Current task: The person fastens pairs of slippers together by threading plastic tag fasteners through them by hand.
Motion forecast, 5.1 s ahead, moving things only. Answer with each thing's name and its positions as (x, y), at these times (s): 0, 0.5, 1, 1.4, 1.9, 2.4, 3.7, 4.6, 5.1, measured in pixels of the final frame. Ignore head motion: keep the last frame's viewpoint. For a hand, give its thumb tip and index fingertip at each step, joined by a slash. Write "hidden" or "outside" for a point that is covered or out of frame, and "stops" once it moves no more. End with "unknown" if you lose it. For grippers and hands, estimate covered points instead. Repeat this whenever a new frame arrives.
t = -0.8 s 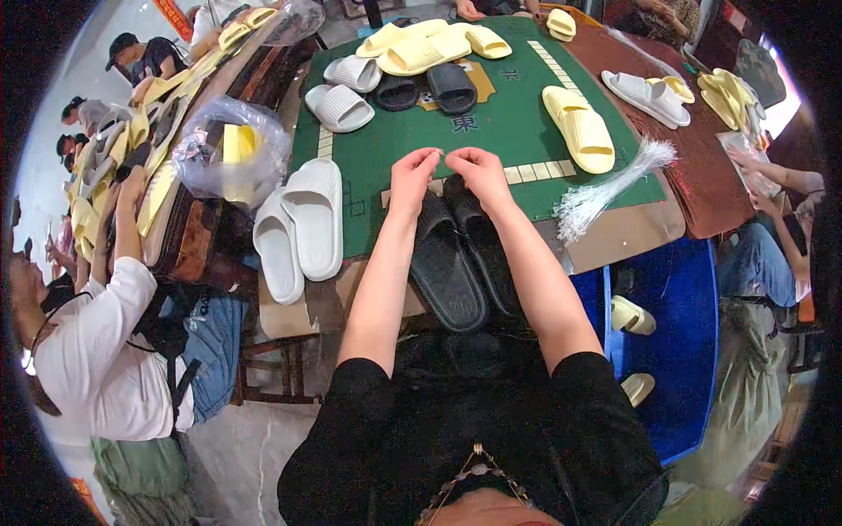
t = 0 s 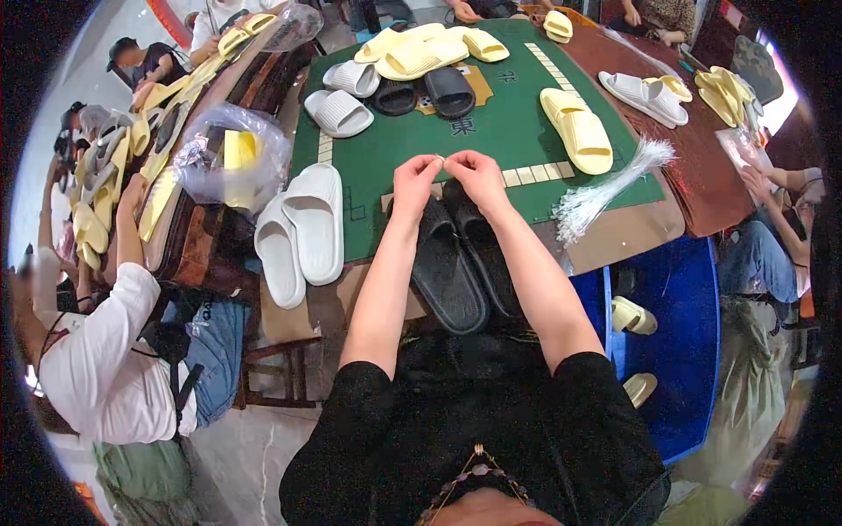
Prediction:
left hand: (439, 158)/(441, 157) (438, 158)/(438, 156) (437, 165)/(436, 162) (442, 159)/(444, 157) (441, 160)/(441, 158) (442, 158)/(444, 159) (433, 157)/(438, 161) (432, 158)/(434, 156) (420, 156)/(422, 156)

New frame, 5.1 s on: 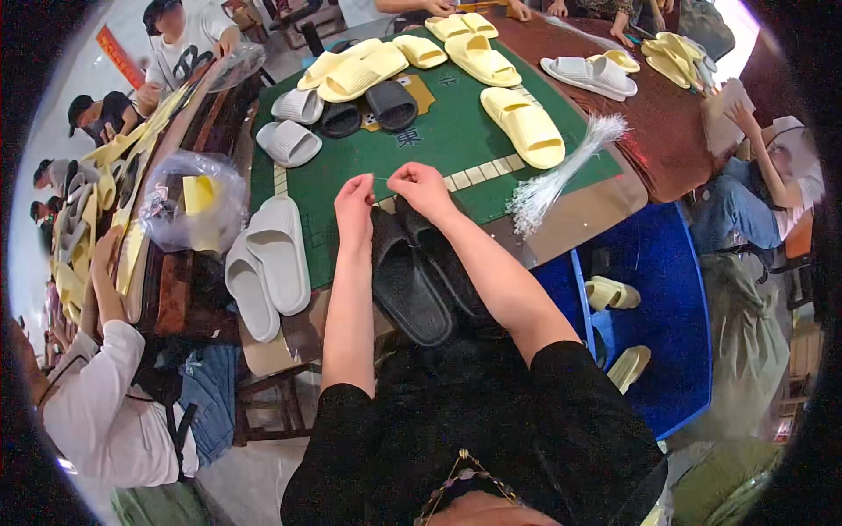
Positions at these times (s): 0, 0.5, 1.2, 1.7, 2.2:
left hand: (368, 175)/(371, 175) (376, 174)/(379, 172) (392, 181)/(394, 177) (387, 178)/(389, 176) (380, 175)/(387, 175)

